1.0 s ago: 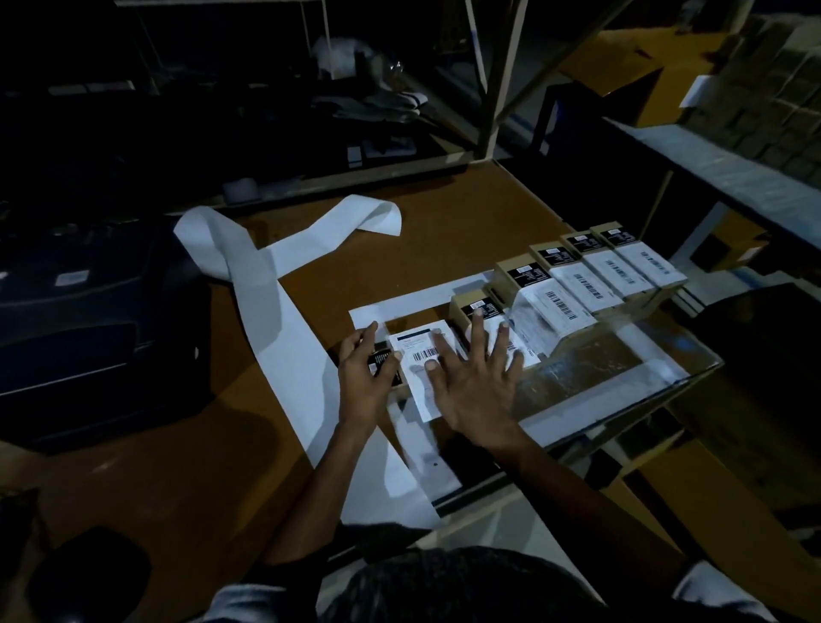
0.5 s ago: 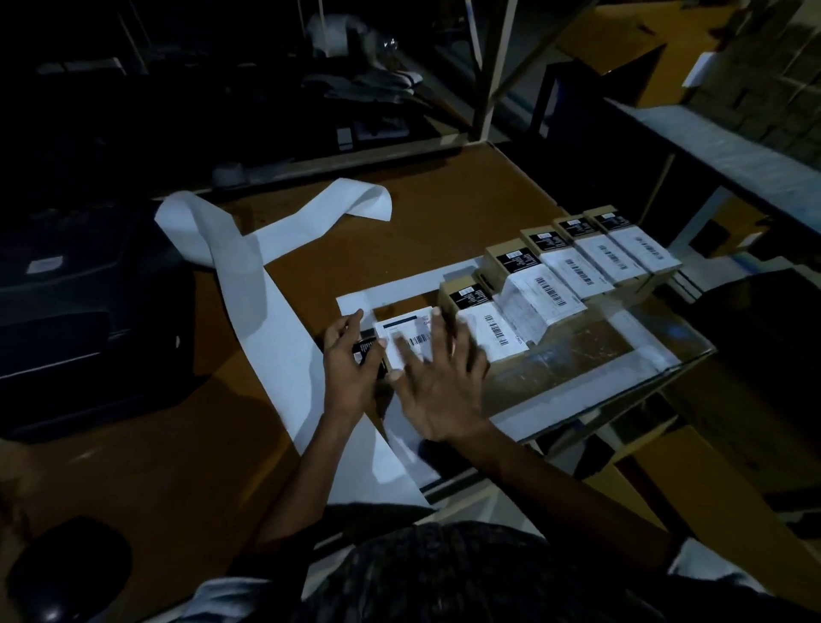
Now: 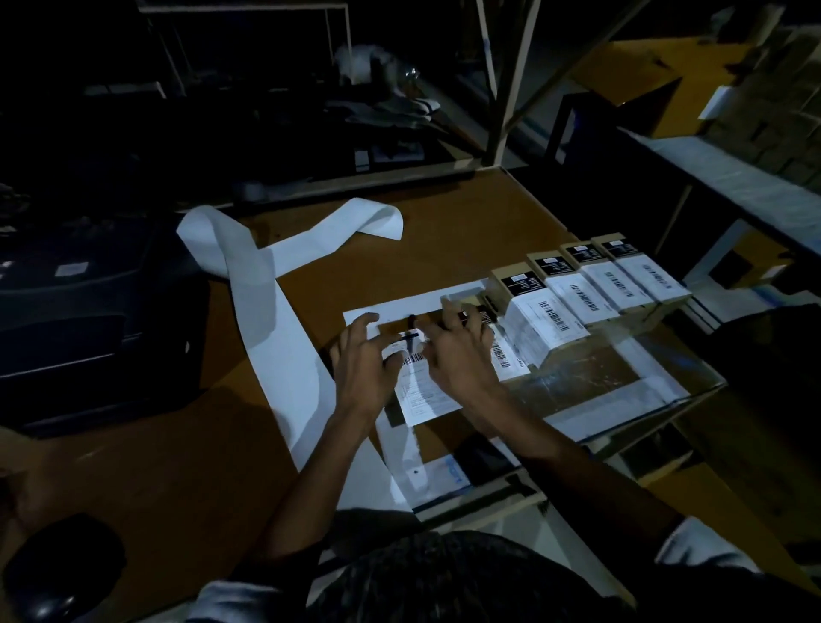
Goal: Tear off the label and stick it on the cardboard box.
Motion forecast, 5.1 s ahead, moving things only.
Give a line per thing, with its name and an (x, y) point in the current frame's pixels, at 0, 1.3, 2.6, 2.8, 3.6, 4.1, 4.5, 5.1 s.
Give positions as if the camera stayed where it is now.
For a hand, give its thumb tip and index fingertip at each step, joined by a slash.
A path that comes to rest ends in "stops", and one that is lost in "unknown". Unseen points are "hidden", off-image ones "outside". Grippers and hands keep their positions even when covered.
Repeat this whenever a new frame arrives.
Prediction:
small cardboard box with black sticker: (408, 349) (407, 369) (415, 362) (416, 365) (407, 331) (406, 333) (405, 332) (412, 352)
white barcode shipping label: (421, 372) (425, 379) (422, 374) (420, 369) (411, 330) (408, 327) (407, 326) (415, 353)
left hand: (397, 349)/(398, 334) (405, 346)/(396, 340) (414, 384)/(389, 316) (418, 387)/(388, 314) (408, 333)/(373, 271) (409, 337)/(376, 274) (401, 345)/(381, 279) (404, 379)/(379, 295)
right hand: (428, 345)/(419, 321) (414, 349)/(408, 342) (431, 383)/(425, 348) (436, 385)/(420, 339) (427, 334)/(418, 320) (422, 338)/(417, 306) (429, 337)/(417, 304) (438, 377)/(434, 332)

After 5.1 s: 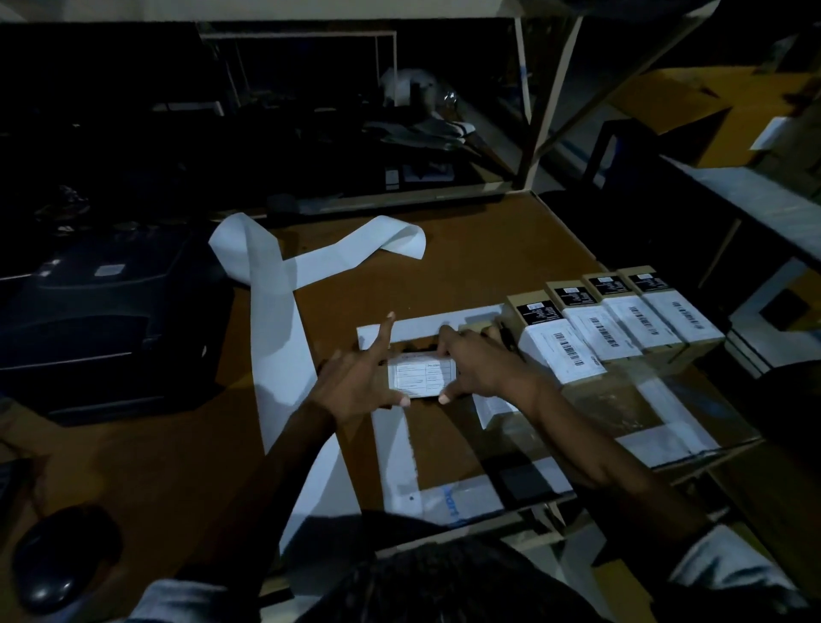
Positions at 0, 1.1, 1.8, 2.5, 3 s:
small cardboard box with black sticker: (418, 374) (408, 388) (401, 402) (492, 356) (510, 353)
white barcode shipping label: (421, 375) (415, 389) (414, 403) (499, 362) (511, 360)
left hand: (408, 400)/(389, 314) (416, 412)/(388, 306) (383, 431)/(366, 318) (470, 341)/(474, 357) (495, 340)/(499, 354)
right hand: (443, 402)/(442, 355) (414, 411)/(415, 370) (426, 435)/(431, 368) (489, 390)/(519, 372) (490, 400)/(517, 354)

